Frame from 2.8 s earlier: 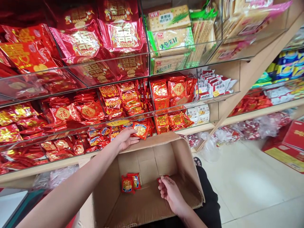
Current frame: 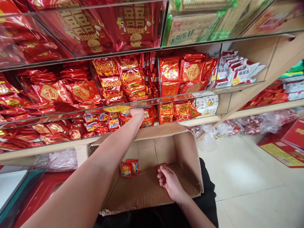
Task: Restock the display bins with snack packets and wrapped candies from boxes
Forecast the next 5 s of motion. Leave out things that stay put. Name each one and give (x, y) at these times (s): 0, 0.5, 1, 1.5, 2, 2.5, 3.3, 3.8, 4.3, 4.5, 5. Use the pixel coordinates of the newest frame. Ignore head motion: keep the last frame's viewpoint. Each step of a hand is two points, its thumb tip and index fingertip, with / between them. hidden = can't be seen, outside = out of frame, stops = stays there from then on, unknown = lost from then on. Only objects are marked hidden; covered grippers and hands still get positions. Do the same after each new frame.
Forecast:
red snack packet with blue label: (126, 170) (126, 170) (126, 170) (130, 175) (135, 181) (140, 189) (140, 192) (140, 181) (132, 181) (131, 180) (130, 179)
red snack packet with blue label: (133, 166) (133, 166) (133, 166) (133, 169) (133, 172) (144, 177) (145, 185) (145, 174) (140, 170) (140, 169) (151, 165)
red snack packet with blue label: (161, 167) (162, 167) (162, 168) (162, 168) (157, 174) (156, 171) (152, 174) (154, 169) (155, 170) (155, 170) hidden
right hand: (161, 166)/(160, 171) (161, 166)/(159, 171) (161, 167)/(160, 171) (159, 166)/(158, 172) (159, 169)/(158, 173) (163, 168)/(160, 167) (159, 173)/(156, 175) (158, 169)/(156, 167) unknown

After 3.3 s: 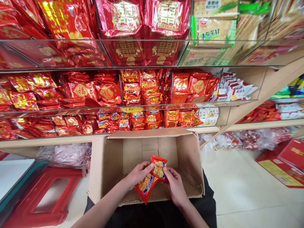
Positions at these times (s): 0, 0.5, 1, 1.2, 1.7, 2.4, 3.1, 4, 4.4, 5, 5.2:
red snack packet with blue label: (145, 186) (145, 177) (135, 179) (134, 179) (132, 177) (130, 175) stops
red snack packet with blue label: (151, 179) (151, 170) (144, 168) (143, 167) (157, 162) (160, 168) (154, 172) (155, 167) (140, 165) stops
red snack packet with blue label: (159, 168) (161, 164) (159, 169) (158, 170) hidden hidden hidden hidden (154, 164) stops
left hand: (154, 164)/(157, 167) (154, 162)/(155, 158) (145, 162)/(142, 162) (143, 165)/(140, 163) (157, 156)/(158, 153) (151, 153)/(155, 161) (144, 155)/(146, 163) (154, 156)/(162, 154) (155, 118)/(150, 112) (150, 111)/(148, 113) (151, 111)/(150, 112)
right hand: (165, 168)/(162, 170) (165, 164)/(162, 164) unknown

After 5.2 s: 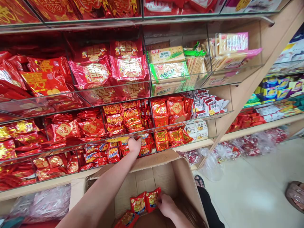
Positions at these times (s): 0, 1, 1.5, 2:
right hand: (159, 202)/(157, 202) (152, 194)/(150, 199) (151, 194)/(150, 203) (155, 192)/(152, 198)

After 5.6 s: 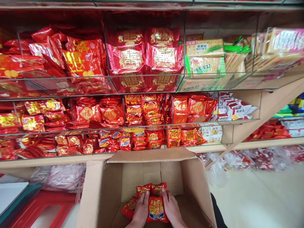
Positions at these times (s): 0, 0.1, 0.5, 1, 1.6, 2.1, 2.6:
red and gold snack packet: (156, 209) (155, 206) (154, 204) (154, 201) (154, 196) (157, 191) (164, 190)
left hand: (147, 192)/(147, 190) (147, 190)/(147, 189) (149, 189)/(151, 194) (152, 198)/(149, 197) (152, 194)/(150, 186) (155, 193)/(153, 186) (162, 198)/(160, 193)

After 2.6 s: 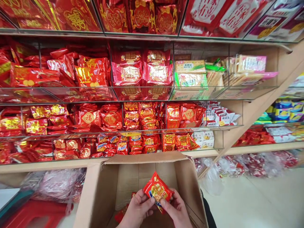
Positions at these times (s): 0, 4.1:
red and gold snack packet: (158, 191) (151, 143)
left hand: (155, 198)/(154, 194) (146, 139)/(148, 141)

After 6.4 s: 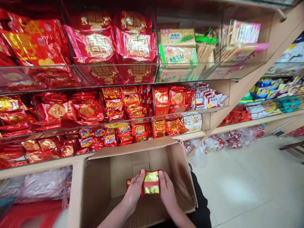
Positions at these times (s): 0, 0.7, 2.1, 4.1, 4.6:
red snack packet with blue label: (151, 183) (151, 183) (149, 178) (140, 131) (141, 131)
left hand: (146, 170)/(148, 172) (142, 181)/(143, 178) (147, 182)/(148, 173) (130, 123)/(132, 123) (132, 123)/(133, 123)
right hand: (161, 171)/(156, 178) (160, 181)/(159, 187) (151, 188)/(152, 178) (155, 184)/(156, 189) (156, 183)/(157, 189)

